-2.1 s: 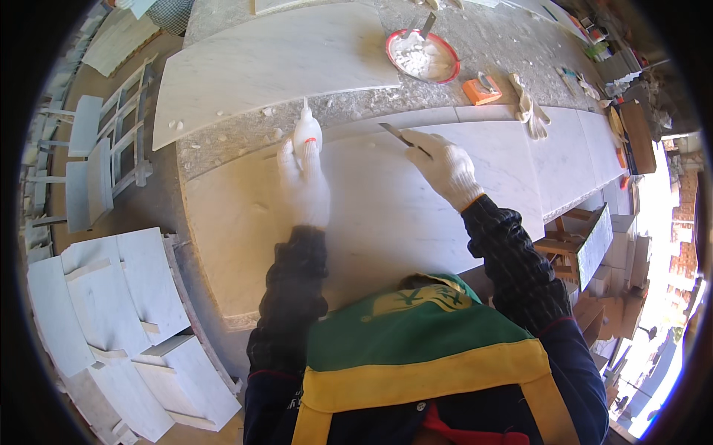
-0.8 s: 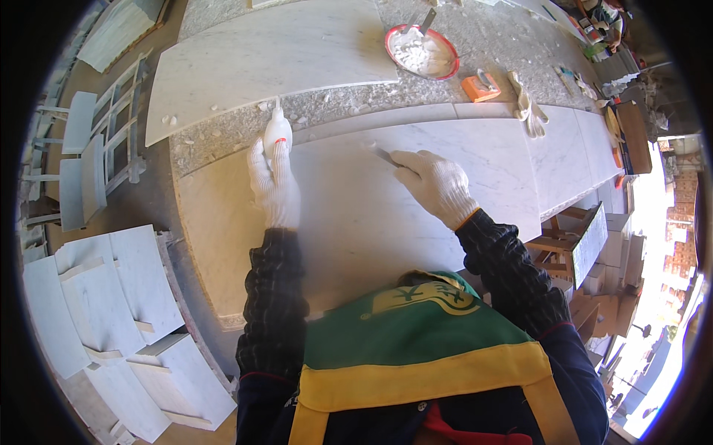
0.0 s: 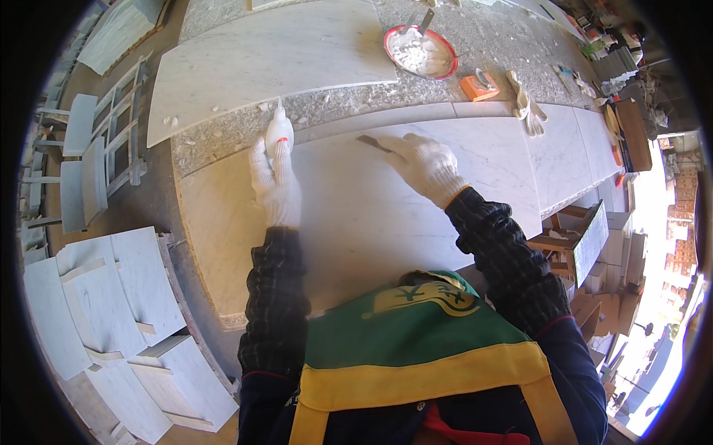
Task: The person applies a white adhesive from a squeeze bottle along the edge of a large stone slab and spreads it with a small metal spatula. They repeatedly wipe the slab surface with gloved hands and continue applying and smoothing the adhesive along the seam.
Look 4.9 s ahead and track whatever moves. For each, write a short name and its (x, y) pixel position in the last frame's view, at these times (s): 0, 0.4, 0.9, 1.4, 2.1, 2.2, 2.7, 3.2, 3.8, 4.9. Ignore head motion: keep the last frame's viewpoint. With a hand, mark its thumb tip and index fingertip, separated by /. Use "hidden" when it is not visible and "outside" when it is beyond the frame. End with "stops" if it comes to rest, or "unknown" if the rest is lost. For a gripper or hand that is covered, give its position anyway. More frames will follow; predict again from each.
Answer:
small flat metal spatula: (375, 144) (387, 152) (382, 144) (379, 141) (374, 147) (382, 151) (370, 147) (442, 77) (431, 76) (373, 149)
right hand: (390, 157)/(385, 141) (405, 165)/(398, 150) (399, 160)/(394, 144) (397, 159)/(390, 145) (392, 164)/(387, 148) (400, 167)/(393, 150) (393, 162)/(385, 146) (449, 92)/(448, 78) (436, 87)/(437, 75) (390, 163)/(383, 148)

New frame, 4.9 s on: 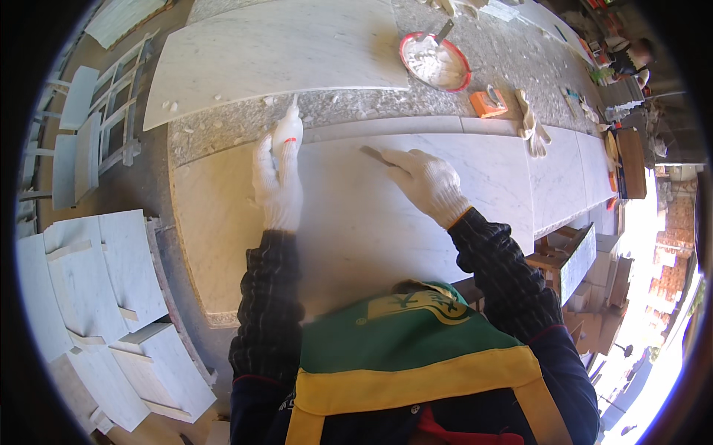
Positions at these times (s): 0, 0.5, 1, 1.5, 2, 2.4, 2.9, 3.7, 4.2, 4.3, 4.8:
white squeeze bottle with red label: (290, 129) (292, 130) (291, 130) (290, 130) (289, 130) (289, 130) (310, 164) (312, 156) stops
small flat metal spatula: (377, 156) (375, 161) (368, 153) (373, 156) (375, 164) (374, 165) (411, 212) (404, 208) stops
left hand: (286, 141)/(274, 134) (288, 140)/(274, 134) (288, 140)/(275, 133) (288, 141)/(275, 134) (286, 141)/(273, 133) (286, 140)/(271, 132) (301, 176)/(291, 156) (310, 162)/(303, 141) stops
right hand: (392, 172)/(386, 155) (391, 179)/(386, 161) (385, 170)/(379, 152) (391, 175)/(385, 157) (392, 180)/(384, 160) (393, 181)/(384, 162) (421, 235)/(420, 212) (417, 230)/(417, 210) stops

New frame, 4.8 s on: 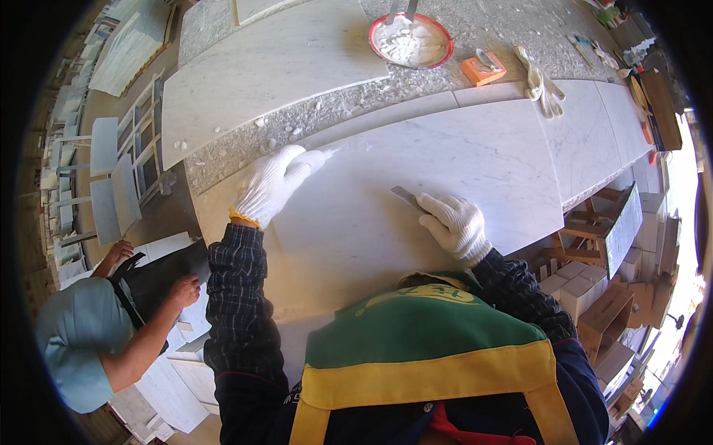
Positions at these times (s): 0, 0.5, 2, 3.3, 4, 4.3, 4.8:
white squeeze bottle with red label: (310, 162) (312, 162) (329, 156) (337, 156) (336, 158) (332, 153) (346, 95)
small flat metal spatula: (407, 197) (406, 196) (406, 197) (405, 196) (406, 195) (407, 195) (468, 126)
left hand: (307, 169)/(298, 151) (306, 167)/(300, 151) (320, 164)/(312, 149) (327, 163)/(319, 150) (330, 163)/(325, 150) (321, 160)/(314, 146) (337, 103)/(344, 96)
right hand: (425, 218)/(423, 197) (424, 219)/(422, 196) (422, 217)/(422, 196) (421, 218)/(421, 197) (421, 217)/(421, 195) (425, 215)/(423, 193) (474, 149)/(477, 134)

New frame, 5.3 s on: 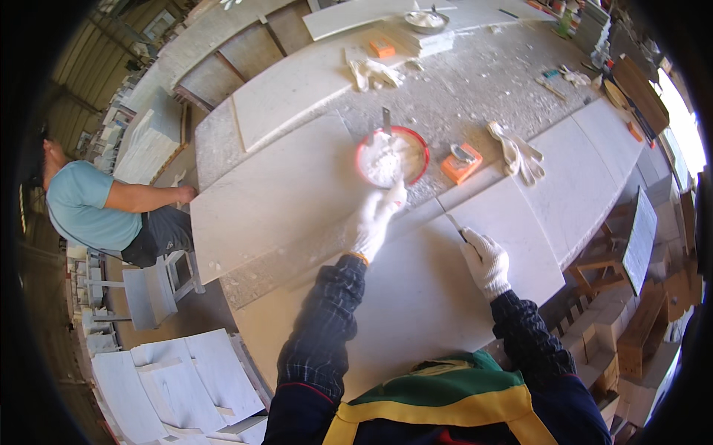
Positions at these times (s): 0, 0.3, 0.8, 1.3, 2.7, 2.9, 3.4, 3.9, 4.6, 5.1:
left hand: (399, 204)/(391, 197) (402, 206)/(389, 202) (400, 208)/(391, 200) (334, 268)/(315, 244) (370, 266)/(366, 244) (364, 275)/(367, 256) (368, 277)/(366, 251) (374, 282)/(366, 257) (292, 246)/(272, 235) (324, 239)/(305, 224)

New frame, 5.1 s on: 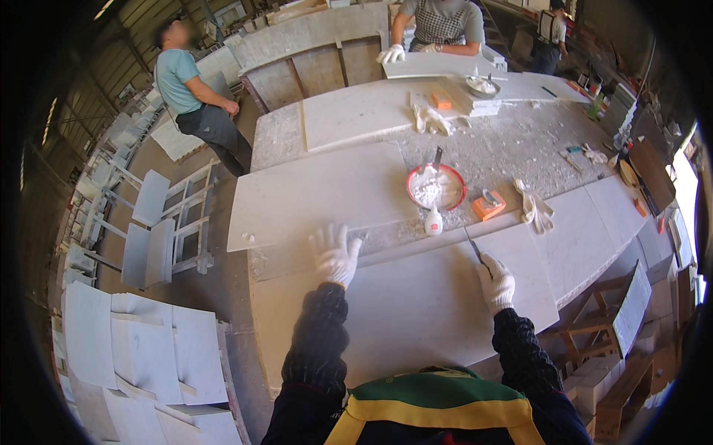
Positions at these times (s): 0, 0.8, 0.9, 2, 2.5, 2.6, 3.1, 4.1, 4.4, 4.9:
small flat metal spatula: (477, 251) (410, 292) (412, 290) (407, 269) (396, 263) (396, 262) (407, 266) (389, 264) stops
left hand: (360, 242)/(346, 225) (394, 287)/(389, 283) (384, 281)/(380, 278) (357, 267)/(346, 250) stops
right hand: (481, 267)/(483, 256) (414, 308)/(411, 283) (416, 306)/(415, 280) (407, 279)/(407, 262) (396, 274)/(396, 264) (396, 274)/(396, 264) (405, 278)/(405, 265) (393, 276)/(392, 262) stops

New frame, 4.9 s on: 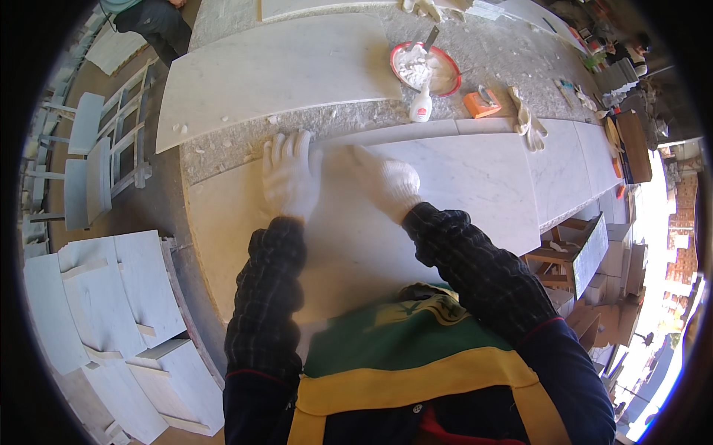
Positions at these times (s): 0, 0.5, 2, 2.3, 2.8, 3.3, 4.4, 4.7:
white squeeze bottle with red label: (421, 106) (421, 106) (421, 106) (421, 106) (421, 106) (421, 106) (317, 129) (299, 141)
small flat metal spatula: (354, 155) (340, 151) (326, 187) (399, 240) (399, 233) (453, 172) (436, 97) (429, 152)
left hand: (317, 151)/(304, 131) (312, 149)/(301, 129) (292, 158)/(278, 136) (299, 160)/(289, 143) (341, 184)/(347, 161) (381, 179)/(387, 154) (324, 136)/(313, 128) (304, 148)/(289, 141)
right hand: (359, 168)/(359, 155) (365, 165)/(360, 143) (343, 208)/(332, 184) (404, 255)/(399, 229) (411, 252)/(400, 225) (460, 192)/(465, 163) (446, 104)/(438, 102) (444, 161)/(435, 155)

